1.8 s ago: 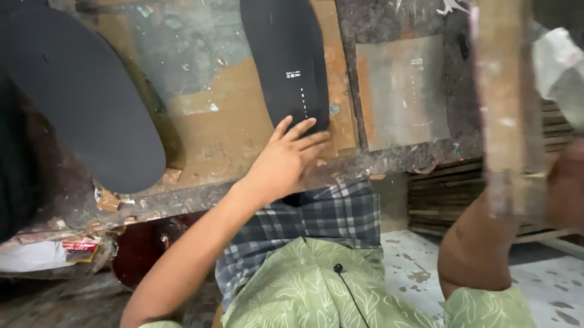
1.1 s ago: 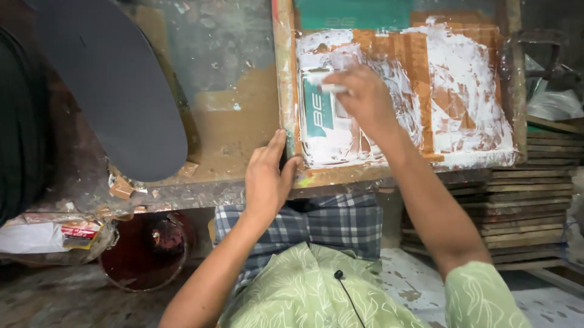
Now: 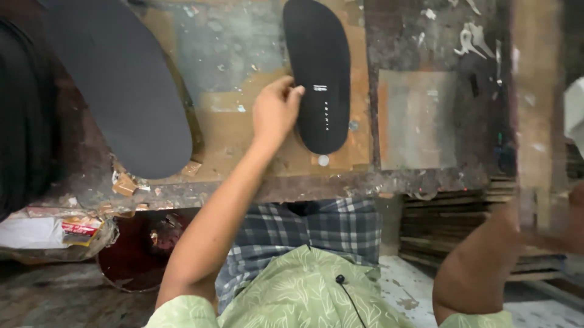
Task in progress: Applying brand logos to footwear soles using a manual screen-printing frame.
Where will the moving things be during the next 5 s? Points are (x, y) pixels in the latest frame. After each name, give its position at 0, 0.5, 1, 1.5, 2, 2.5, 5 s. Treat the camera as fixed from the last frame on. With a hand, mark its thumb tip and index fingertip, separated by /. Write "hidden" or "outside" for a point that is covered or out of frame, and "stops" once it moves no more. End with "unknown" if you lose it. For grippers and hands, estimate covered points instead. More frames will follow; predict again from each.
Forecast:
wooden screen-printing frame: hidden hidden (522, 101) (514, 123) (422, 94) (402, 88) (519, 100)
small ink-covered squeegee: hidden hidden (573, 112) (573, 130) (391, 131) (356, 149) (561, 114)
black footwear sole: (123, 84) (123, 84) (216, 97) (325, 77) (298, 54) hidden hidden
black footwear sole: hidden hidden (134, 93) (134, 93) (134, 93) (134, 93) (157, 89)
left hand: (298, 88)/(289, 79) outside (283, 167)/(278, 144) (337, 155)/(357, 134) (319, 165)/(304, 135) (305, 154)/(283, 132) (219, 168)/(193, 136)

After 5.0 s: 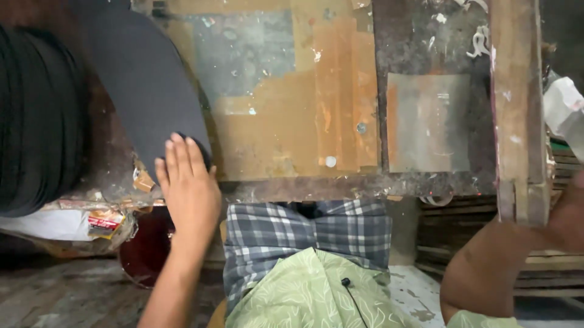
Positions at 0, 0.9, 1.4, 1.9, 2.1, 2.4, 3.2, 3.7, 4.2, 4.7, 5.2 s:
wooden screen-printing frame: (520, 100) (499, 135) (503, 137) (519, 132) (432, 93) (398, 85) (400, 88) (506, 113) (496, 111) (495, 118) (509, 136)
small ink-covered squeegee: (566, 114) (556, 136) (561, 141) (572, 151) (411, 156) (344, 170) (350, 169) (559, 134) (543, 145) (544, 145) (567, 143)
black footwear sole: (155, 96) (335, 108) (329, 62) (332, 95) (308, 79) (308, 79) (308, 79) (318, 84) hidden hidden hidden
black footwear sole: hidden (143, 100) (143, 100) (143, 100) (143, 100) (143, 100) (143, 100) (143, 100) (143, 100) (215, 113) (330, 82)
left hand: (213, 170)/(187, 140) (360, 201)/(358, 157) (348, 133)/(358, 110) (345, 196)/(356, 174) (342, 173)/(338, 128) (298, 159)/(279, 134) (306, 169)/(298, 136) (305, 104)/(298, 92) unknown
right hand: outside (567, 179)/(546, 159) outside outside (425, 168)/(418, 154) (353, 178)/(342, 163) (364, 176)/(350, 160) (564, 193)/(560, 190) (560, 182)/(563, 162) (560, 188)/(580, 162) (580, 187)/(575, 155)

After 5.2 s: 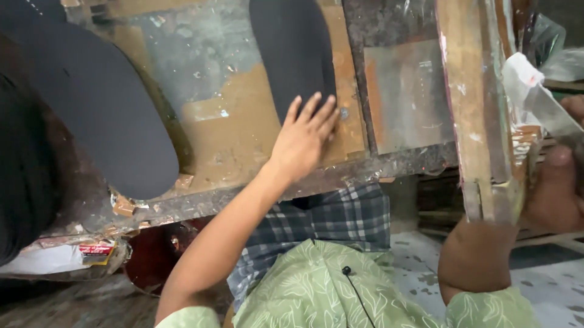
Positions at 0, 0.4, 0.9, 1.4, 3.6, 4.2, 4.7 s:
wooden screen-printing frame: (479, 96) (479, 92) (401, 66) (369, 59) hidden (484, 95) (379, 64)
small ink-covered squeegee: (538, 96) (536, 97) (394, 141) (307, 102) hidden (545, 94) (337, 165)
black footwear sole: (297, 59) (302, 60) (264, 73) hidden hidden hidden hidden
black footwear sole: (105, 111) (105, 111) (105, 111) (105, 111) (235, 99) (299, 70) (288, 69)
left hand: (328, 134)/(334, 106) (330, 140)/(339, 117) (309, 169)/(305, 124) (277, 158)/(259, 129) (292, 159)/(287, 129) (348, 189)/(342, 136) (285, 147)/(279, 130)
right hand: (552, 142)/(548, 108) (556, 140)/outside (406, 151)/(398, 128) (318, 110)/(308, 99) unknown

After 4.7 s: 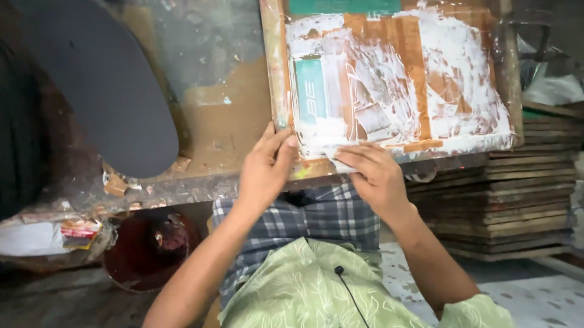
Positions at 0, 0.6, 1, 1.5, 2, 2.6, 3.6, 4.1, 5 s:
wooden screen-printing frame: (391, 66) (389, 65) (406, 57) (488, 77) (487, 79) (490, 107) (397, 68) (395, 67) (520, 78)
small ink-covered squeegee: (341, 161) (318, 147) (388, 135) (532, 112) (527, 92) (538, 115) (330, 121) (331, 160) (447, 116)
black footwear sole: (304, 62) (291, 56) (283, 52) (309, 59) hidden hidden hidden hidden hidden
black footwear sole: (105, 87) (105, 87) (105, 87) (105, 87) (134, 75) (316, 48) hidden hidden (233, 16)
left hand: (293, 140)/(285, 123) (292, 155)/(286, 129) (310, 148)/(315, 115) (279, 67)/(277, 60) (208, 133)/(148, 101) (363, 132)/(349, 88) (296, 157)/(282, 129) (298, 158)/(289, 130) outside/(221, 10)
right hand: (355, 167)/(342, 153) (328, 149)/(314, 138) (397, 145)/(390, 127) (551, 133)/(544, 109) (553, 144)/(556, 121) (567, 154)/outside (343, 132)/(333, 116) (345, 168)/(329, 152) (540, 167)/(548, 152)

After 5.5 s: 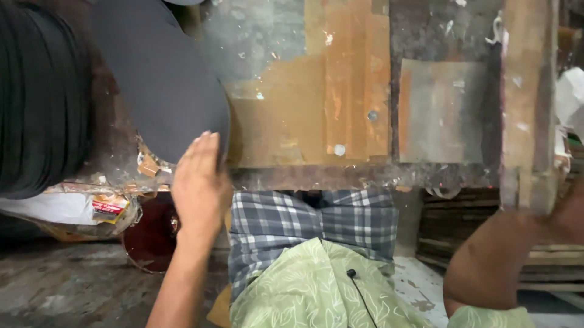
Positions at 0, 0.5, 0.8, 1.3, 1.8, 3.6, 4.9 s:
wooden screen-printing frame: (529, 96) (534, 122) (528, 126) (429, 72) (422, 71) hidden (541, 124)
small ink-covered squeegee: (571, 98) outside (583, 133) (367, 159) (341, 107) hidden outside
black footwear sole: (172, 84) (347, 50) (349, 79) hidden hidden hidden hidden
black footwear sole: hidden (153, 81) (153, 81) (153, 81) (153, 81) (251, 88) (354, 59)
left hand: (225, 167)/(216, 134) (382, 141)/(376, 96) (368, 197)/(372, 151) (318, 146)/(305, 124) (311, 151)/(303, 125) (307, 155)/(302, 126) (379, 154)/(384, 120)
right hand: (578, 166)/outside outside outside (379, 168)/(368, 150) (351, 130)/(340, 118) unknown

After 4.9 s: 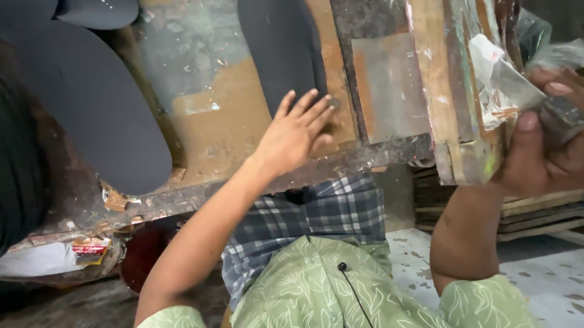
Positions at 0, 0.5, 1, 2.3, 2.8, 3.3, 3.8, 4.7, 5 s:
wooden screen-printing frame: (456, 82) (444, 81) (382, 63) (341, 50) (456, 48) (458, 33) (454, 49) (445, 80) (358, 55)
small ink-covered squeegee: (502, 75) (495, 73) (374, 118) (327, 138) (502, 41) (504, 71) (501, 76) (495, 86) (351, 130)
black footwear sole: (283, 53) (278, 53) (235, 61) (235, 61) (264, 63) hidden hidden hidden hidden
black footwear sole: (96, 108) (96, 108) (96, 108) (96, 108) (96, 108) (96, 108) (103, 100) (280, 73) (222, 58)
left hand: (328, 142)/(327, 107) (311, 137)/(320, 111) (286, 167)/(282, 126) (270, 165)/(259, 130) (259, 89)/(248, 81) outside (172, 171)/(142, 146) (337, 182)/(325, 133) (269, 153)/(260, 108)
right hand: (532, 110)/(556, 86) (524, 107)/(549, 82) (389, 140)/(385, 113) (338, 145)/(324, 131) (509, 111)/(513, 92) (514, 102)/(511, 94) unknown

